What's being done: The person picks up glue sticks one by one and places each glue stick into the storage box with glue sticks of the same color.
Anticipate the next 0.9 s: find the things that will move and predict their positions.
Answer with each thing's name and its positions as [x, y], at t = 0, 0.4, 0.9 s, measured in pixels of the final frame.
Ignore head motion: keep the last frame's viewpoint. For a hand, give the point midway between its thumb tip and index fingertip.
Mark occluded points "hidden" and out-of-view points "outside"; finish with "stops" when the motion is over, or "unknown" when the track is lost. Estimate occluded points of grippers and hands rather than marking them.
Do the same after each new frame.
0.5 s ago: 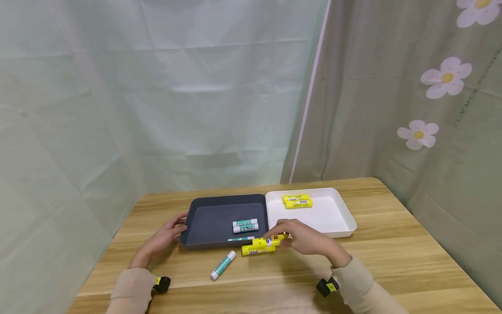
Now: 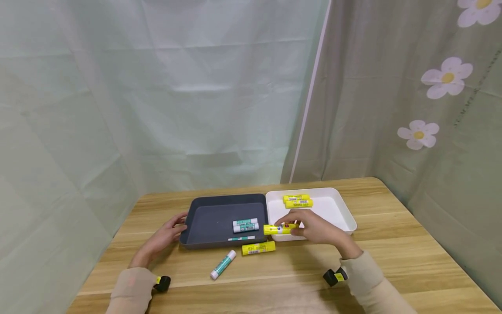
yellow glue stick: [281, 229] [289, 220] [300, 205]
right hand: [276, 230] [284, 222] [297, 206]

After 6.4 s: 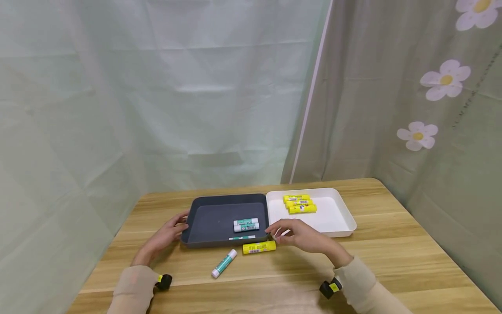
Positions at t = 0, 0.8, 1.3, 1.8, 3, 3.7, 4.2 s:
yellow glue stick: [260, 248] [260, 248] [260, 254] [260, 257] [264, 254] [282, 235] [288, 228]
right hand: [263, 237] [257, 252] [255, 257] [254, 263] [256, 257] [274, 238] [281, 231]

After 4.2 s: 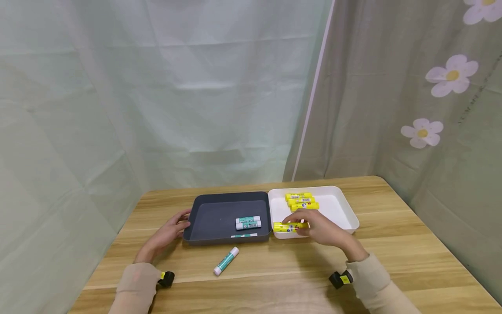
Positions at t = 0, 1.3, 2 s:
yellow glue stick: [290, 227] [302, 210] [304, 203]
right hand: [283, 229] [295, 213] [295, 203]

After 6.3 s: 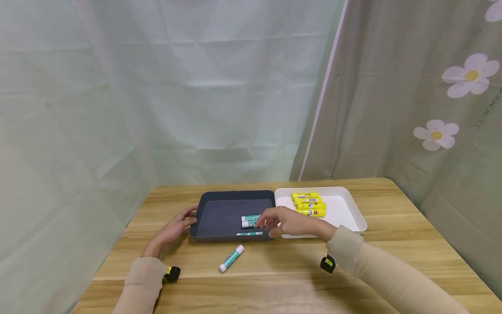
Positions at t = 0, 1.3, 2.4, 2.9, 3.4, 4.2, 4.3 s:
green and white glue stick: [231, 258] [234, 258] [234, 256] [236, 255] [237, 239] [247, 212] hidden
right hand: [254, 232] [228, 261] [226, 258] [229, 256] [230, 240] [238, 213] unknown

